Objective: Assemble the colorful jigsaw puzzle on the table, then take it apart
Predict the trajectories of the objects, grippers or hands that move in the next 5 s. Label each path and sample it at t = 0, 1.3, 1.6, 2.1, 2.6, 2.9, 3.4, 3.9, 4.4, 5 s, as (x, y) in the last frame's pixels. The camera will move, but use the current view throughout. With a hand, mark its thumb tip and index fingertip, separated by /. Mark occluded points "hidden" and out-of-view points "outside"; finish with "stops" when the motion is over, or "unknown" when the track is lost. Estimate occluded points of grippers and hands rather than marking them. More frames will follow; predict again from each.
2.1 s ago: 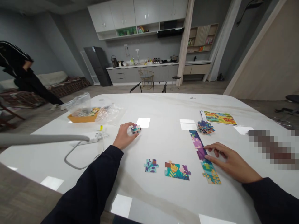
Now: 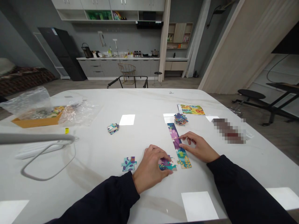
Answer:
teal puzzle section with yellow and purple leaves: (161, 164) (161, 164) (161, 164) (155, 163) (145, 165) stops
purple and white rabbit puzzle piece: (170, 164) (170, 163) (170, 163) (165, 163) stops
left hand: (173, 174)/(171, 163) (168, 172)/(168, 157) (170, 171)/(169, 160) (162, 170)/(162, 160) (128, 175)/(130, 157) (124, 169)/(127, 158) (126, 173)/(132, 169) (127, 174)/(134, 170) (124, 171)/(129, 167) (113, 130)/(113, 128)

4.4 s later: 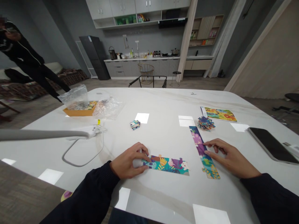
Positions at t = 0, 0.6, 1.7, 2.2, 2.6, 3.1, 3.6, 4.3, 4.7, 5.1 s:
teal puzzle section with yellow and purple leaves: (167, 164) (167, 164) (167, 164) (179, 166) (177, 167) (177, 168) (177, 169) (171, 165) stops
white and teal puzzle piece: (135, 124) (134, 124) (197, 168) stops
left hand: (146, 166)/(152, 163) (136, 126)/(135, 125) (200, 178)/(203, 175) (184, 182)/(191, 163) (179, 173)/(185, 165) (183, 174)/(190, 170) (185, 175)/(193, 172) (175, 167)/(178, 155) (134, 126)/(133, 123) (138, 128)/(137, 122)
right hand: (205, 151)/(204, 146) (205, 151)/(204, 145) (204, 155)/(202, 145) (203, 154)/(202, 145) (203, 154)/(202, 145) (204, 155)/(202, 144) (196, 169)/(191, 144) (198, 166)/(195, 139) (201, 157)/(204, 133) (202, 155)/(204, 133)

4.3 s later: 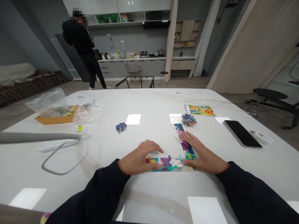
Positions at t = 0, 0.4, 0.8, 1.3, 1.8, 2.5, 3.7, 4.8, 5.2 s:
dark blue corner puzzle piece: (121, 127) (121, 127) (121, 127) (134, 127) (131, 126) stops
purple starry puzzle piece: hidden hidden hidden hidden (125, 126) (121, 126) (135, 133) stops
left hand: (160, 165)/(162, 153) (120, 129)/(119, 126) (124, 131)/(122, 125) (137, 132)/(136, 125) (133, 132)/(131, 122) (122, 128)/(118, 124) (136, 136)/(138, 135) (127, 130)/(128, 124) (122, 130)/(121, 126)
right hand: (183, 161)/(179, 135) (185, 152)/(186, 129) (185, 150)/(187, 129) (185, 148)/(186, 129) stops

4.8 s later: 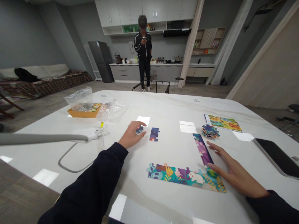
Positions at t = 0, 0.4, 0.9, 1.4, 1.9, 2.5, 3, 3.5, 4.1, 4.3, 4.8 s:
dark blue puzzle piece with orange animal: (139, 129) (139, 129) (152, 144) (153, 144) stops
red and teal puzzle piece: hidden hidden (139, 129) (139, 129) (139, 129) (139, 129) (139, 130) (153, 157) (153, 157) stops
left hand: (144, 133)/(146, 127) (138, 132)/(138, 128) (150, 149)/(154, 145) (150, 148)/(155, 149) (150, 149)/(155, 149) (151, 146)/(153, 142) (139, 132)/(138, 129) (151, 162)/(154, 157) (151, 160)/(155, 156) (151, 160)/(156, 156) (151, 158)/(156, 154)

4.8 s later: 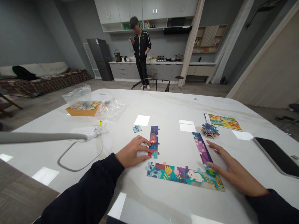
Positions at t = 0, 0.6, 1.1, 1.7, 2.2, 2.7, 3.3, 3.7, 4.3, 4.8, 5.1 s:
red and teal puzzle piece: (153, 153) (155, 147) stops
light blue leafy corner puzzle piece: (137, 129) (136, 130) (154, 156) (155, 156) (154, 157) (140, 150) (136, 147) (136, 146) (134, 151) (143, 169) (143, 168)
left hand: (150, 156)/(155, 152) (140, 134)/(139, 128) (152, 158)/(153, 153) (153, 162)/(155, 152) (150, 162)/(153, 152) (141, 156)/(141, 144) (136, 151)/(135, 141) (135, 151)/(137, 142) (132, 155)/(135, 146) (139, 175)/(143, 168) (139, 173)/(146, 169)

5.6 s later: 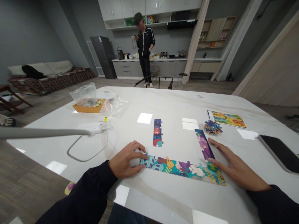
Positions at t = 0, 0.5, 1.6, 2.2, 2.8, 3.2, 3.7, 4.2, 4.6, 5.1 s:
dark blue corner puzzle piece: (158, 122) (158, 121) (150, 121) (150, 122) (150, 122) (151, 124) stops
purple starry puzzle piece: (157, 128) (158, 128) (149, 127) (150, 128) (149, 128) (150, 130) stops
dark blue puzzle piece with orange animal: (157, 135) (158, 136) (148, 133) (148, 136) (148, 135) (149, 138) stops
red and teal puzzle piece: (157, 143) (158, 143) (148, 143) (147, 144) (146, 145) (148, 148) (148, 149) stops
left hand: (144, 164)/(149, 159) (159, 151)/(165, 137) (146, 149)/(151, 142) (143, 150)/(151, 137) (144, 150)/(150, 139) (144, 153)/(151, 144) (146, 151)/(152, 144) (146, 153)/(152, 145) (147, 153)/(151, 145) (148, 148)/(150, 140)
right hand: (210, 158)/(209, 140) (210, 157)/(209, 140) (154, 148)/(152, 137) (154, 144)/(150, 140) (154, 145)/(151, 144) (156, 149)/(153, 147) (155, 150)/(153, 148) (155, 152)/(153, 150) (155, 152)/(152, 149) (163, 138)/(163, 137)

